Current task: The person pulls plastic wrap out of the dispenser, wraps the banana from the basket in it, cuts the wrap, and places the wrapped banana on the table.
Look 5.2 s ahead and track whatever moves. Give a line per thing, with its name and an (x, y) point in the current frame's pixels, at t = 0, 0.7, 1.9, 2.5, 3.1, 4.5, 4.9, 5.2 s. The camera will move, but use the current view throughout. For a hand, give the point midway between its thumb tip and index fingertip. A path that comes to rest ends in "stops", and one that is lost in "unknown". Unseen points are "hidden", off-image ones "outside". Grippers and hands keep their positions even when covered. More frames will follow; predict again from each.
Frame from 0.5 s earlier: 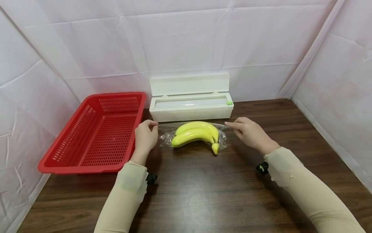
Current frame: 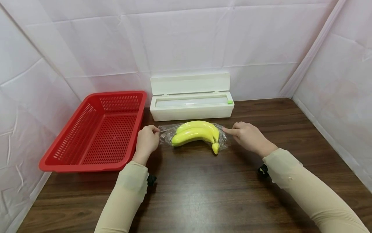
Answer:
left hand: (161, 131) (163, 136) (169, 124) (188, 130) (191, 133) (203, 138) (206, 143) (206, 142)
right hand: (228, 131) (227, 133) (226, 128) (218, 130) (210, 136) (211, 134) (210, 133) (211, 129)

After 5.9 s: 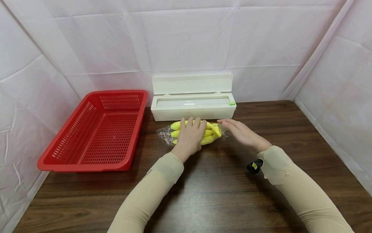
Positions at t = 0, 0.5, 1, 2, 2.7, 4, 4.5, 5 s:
right hand: (221, 121) (218, 131) (217, 126) (217, 124) (217, 122) (218, 120) stops

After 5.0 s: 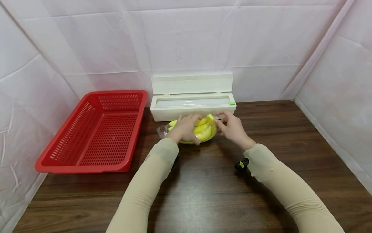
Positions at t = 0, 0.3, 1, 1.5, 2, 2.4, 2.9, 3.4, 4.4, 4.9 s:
bunch of yellow bananas: (194, 130) (194, 130) (194, 130) (194, 130) (194, 130) (194, 131) (194, 131) (196, 132) (208, 132) (208, 132)
sheet of clear plastic wrap: (192, 131) (192, 131) (192, 131) (192, 131) (192, 131) (192, 131) (192, 133) (194, 136) (209, 138) (209, 139)
right hand: (215, 118) (215, 120) (215, 124) (215, 123) (213, 125) (211, 122) (210, 118) (209, 115) (206, 109) (210, 112)

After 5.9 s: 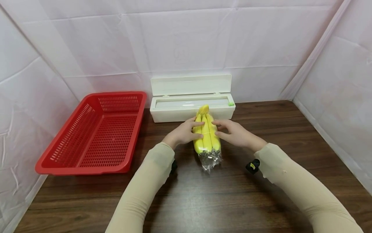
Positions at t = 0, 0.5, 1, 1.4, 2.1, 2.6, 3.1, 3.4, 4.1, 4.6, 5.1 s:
right hand: (214, 127) (220, 140) (217, 148) (216, 153) (213, 160) (215, 155) (214, 154) (212, 157) (216, 155) (212, 152) (213, 147)

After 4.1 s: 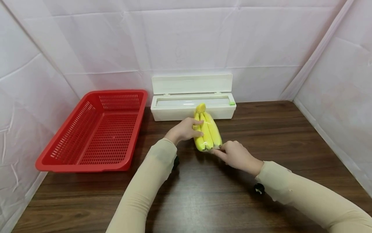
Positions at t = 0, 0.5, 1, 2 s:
right hand: (217, 155) (213, 151) (213, 147) (213, 147)

